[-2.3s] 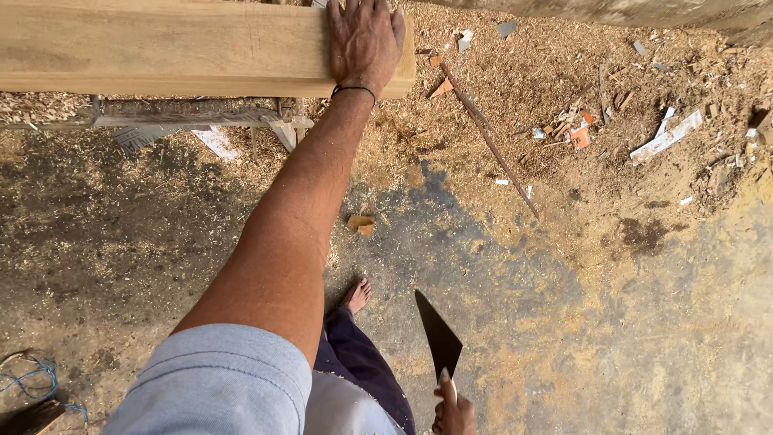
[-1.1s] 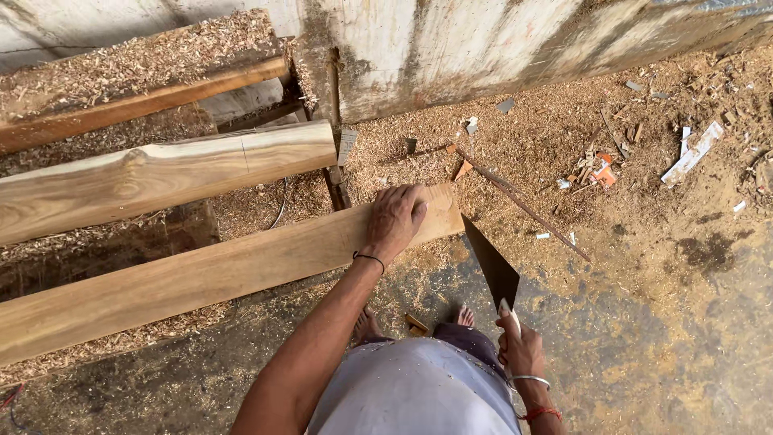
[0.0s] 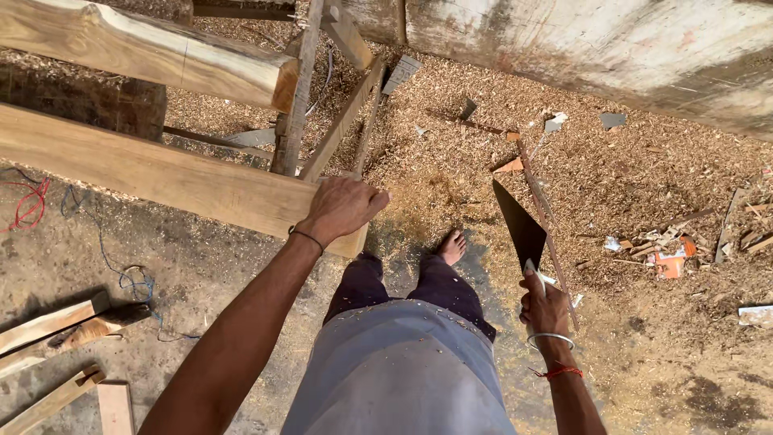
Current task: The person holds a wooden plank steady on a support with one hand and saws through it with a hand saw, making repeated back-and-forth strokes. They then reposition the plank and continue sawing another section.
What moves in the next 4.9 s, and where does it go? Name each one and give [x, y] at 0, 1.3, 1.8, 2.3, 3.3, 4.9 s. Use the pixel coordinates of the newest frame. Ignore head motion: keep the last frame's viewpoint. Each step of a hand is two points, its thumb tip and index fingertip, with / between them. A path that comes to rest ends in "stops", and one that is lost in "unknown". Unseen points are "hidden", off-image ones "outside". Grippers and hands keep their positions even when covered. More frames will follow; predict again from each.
hand saw with dark blade and white handle: [525, 239] [510, 190] [462, 137] [405, 73] outside outside
plain light-brown wooden plank: [157, 172] [47, 154] [6, 143] outside [8, 143] outside
left hand: [383, 196]/[359, 213] [430, 161]/[405, 172] [442, 146]/[424, 158] [352, 142]/[342, 154] [310, 111]/[315, 123] [126, 108]/[94, 100]
right hand: [529, 271]/[518, 290] [530, 214]/[526, 231] unknown

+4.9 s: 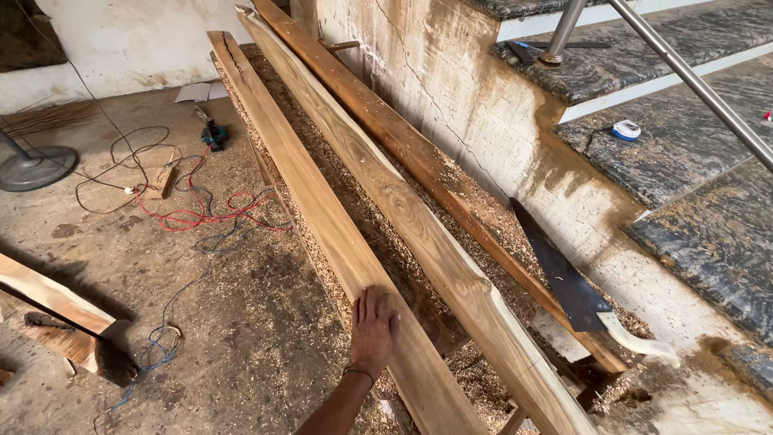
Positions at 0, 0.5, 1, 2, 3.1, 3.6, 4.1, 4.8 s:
plain light-brown wooden plank: [329, 224] [327, 198] [334, 207] [371, 224] [402, 263] stops
knotty wooden plank with pale edge: [405, 211] [405, 211] [405, 211] [405, 211] [408, 243] [406, 243] [418, 265] [413, 261]
left hand: [398, 314]/[385, 292] [365, 276]/[335, 263] [342, 229]/[318, 218] [324, 208]/[308, 198] [477, 397]/[527, 357] [464, 352]/[507, 339] [490, 392]/[530, 377] outside

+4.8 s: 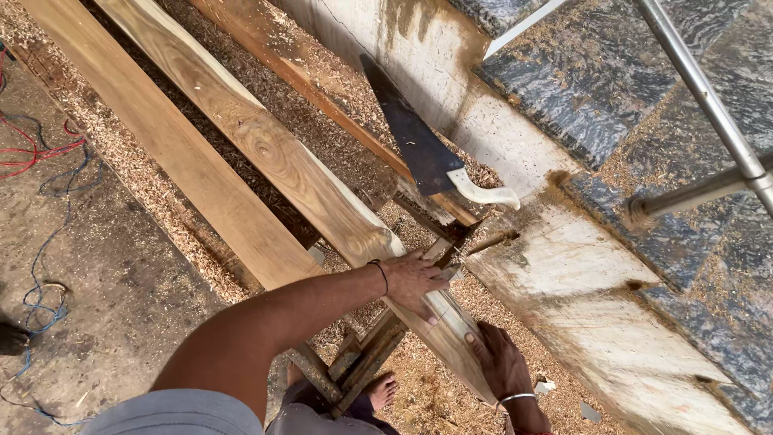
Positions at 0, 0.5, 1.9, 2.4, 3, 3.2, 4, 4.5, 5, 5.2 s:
hand saw with dark blade and white handle: [423, 151] [423, 151] [519, 302] outside outside outside outside outside outside outside
knotty wooden plank with pale edge: [272, 151] [268, 161] [291, 178] [316, 202] [314, 202] [317, 204] [336, 218] [345, 229] [353, 231] [354, 230]
left hand: [434, 327]/[444, 286] [461, 328]/[424, 307] [464, 321]/[429, 305] [460, 322]/[429, 302] [433, 264]/[396, 264] [436, 268]/[396, 272] [487, 337]/[474, 321] [505, 357]/[489, 339] [502, 340]/[487, 319] [503, 339]/[485, 320]
right hand: [468, 335]/[477, 325] [493, 340]/[489, 361] [483, 376]/[484, 375] outside [484, 406]/[473, 402] [490, 418]/[479, 413] outside outside outside outside

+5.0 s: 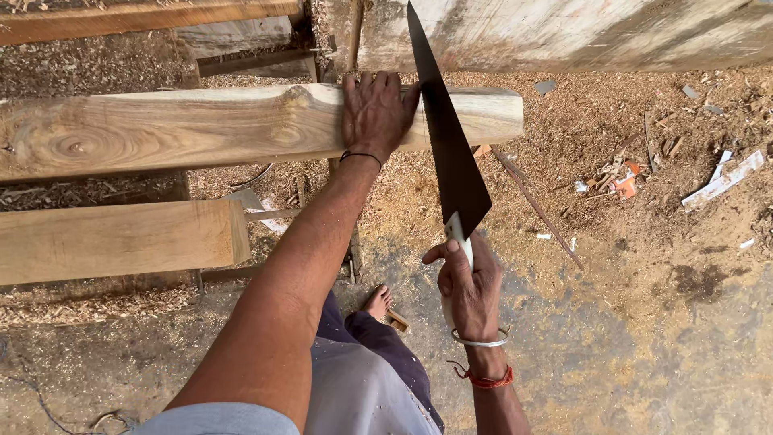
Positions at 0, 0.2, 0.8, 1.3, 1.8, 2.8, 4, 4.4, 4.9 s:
hand saw with dark blade and white handle: [457, 169] [456, 170] [448, 131] [443, 95] [443, 94] [483, 222] [465, 193] [462, 259] [453, 207]
knotty wooden plank with pale edge: [193, 130] [191, 127] [187, 125] [188, 123] [188, 122] [182, 119] [188, 113] [180, 115] [192, 113]
left hand: [419, 84]/[395, 82] [418, 82]/[394, 85] [422, 79]/[397, 87] [424, 77]/[400, 83] [428, 76]/[405, 80] [426, 72]/[402, 71] [414, 70]/[401, 68] [417, 69]/[399, 64] [416, 65]/[405, 57]
right hand: [455, 242]/[448, 222] [457, 239]/[446, 222] [453, 197]/[446, 181] [443, 155]/[438, 148] [447, 164]/[440, 166] [482, 295]/[470, 283] [464, 272]/[456, 263] [455, 318]/[447, 310] [442, 272]/[439, 261]

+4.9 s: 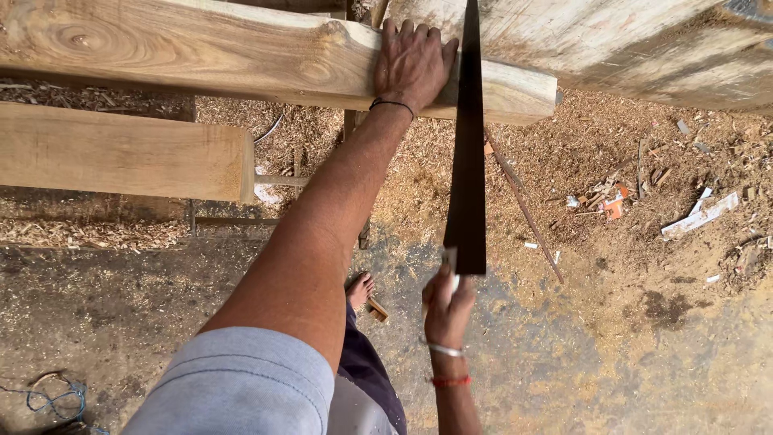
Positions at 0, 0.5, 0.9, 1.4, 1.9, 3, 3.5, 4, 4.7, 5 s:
hand saw with dark blade and white handle: [467, 187] [472, 249] [483, 249] [485, 247] [519, 229] [482, 84] [480, 53] [482, 99] [479, 97] [480, 258]
knotty wooden plank with pale edge: [205, 51] [233, 61] [235, 68] [237, 63] [211, 46] [199, 49] [194, 49] [197, 48] stops
left hand: [447, 43]/[434, 34] [457, 55]/[435, 56] [465, 62]/[443, 60] [467, 59]/[446, 58] [455, 36]/[435, 37] [446, 39]/[429, 39] [445, 42]/[429, 42] [446, 41]/[428, 41] [439, 38]/[431, 24] [447, 40]/[429, 38]
right hand: [447, 252]/[445, 242] [456, 327]/[441, 344] [463, 335]/[447, 345] [463, 332]/[446, 347] [511, 332]/[501, 302] [470, 158]/[460, 153] [470, 122]/[455, 130] [474, 178]/[460, 181] [461, 182]/[455, 172] [465, 335]/[458, 316]

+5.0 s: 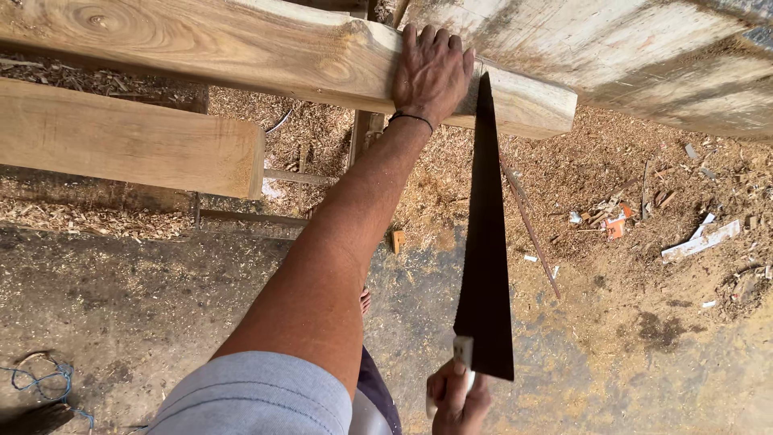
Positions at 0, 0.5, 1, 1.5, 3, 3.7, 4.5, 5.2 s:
hand saw with dark blade and white handle: [486, 272] [468, 275] [471, 195] [487, 127] [504, 300] [503, 258] [502, 97] [495, 138]
knotty wooden plank with pale edge: [217, 42] [216, 42] [223, 40] [229, 37] [220, 65] [211, 65] [205, 59] [213, 55]
right hand: [465, 350]/[459, 329] [444, 331]/[431, 325] [445, 267]/[443, 260] [460, 200]/[455, 192] [500, 387]/[497, 353] [491, 341]/[479, 314] [489, 169]/[467, 184] [473, 213]/[456, 226]

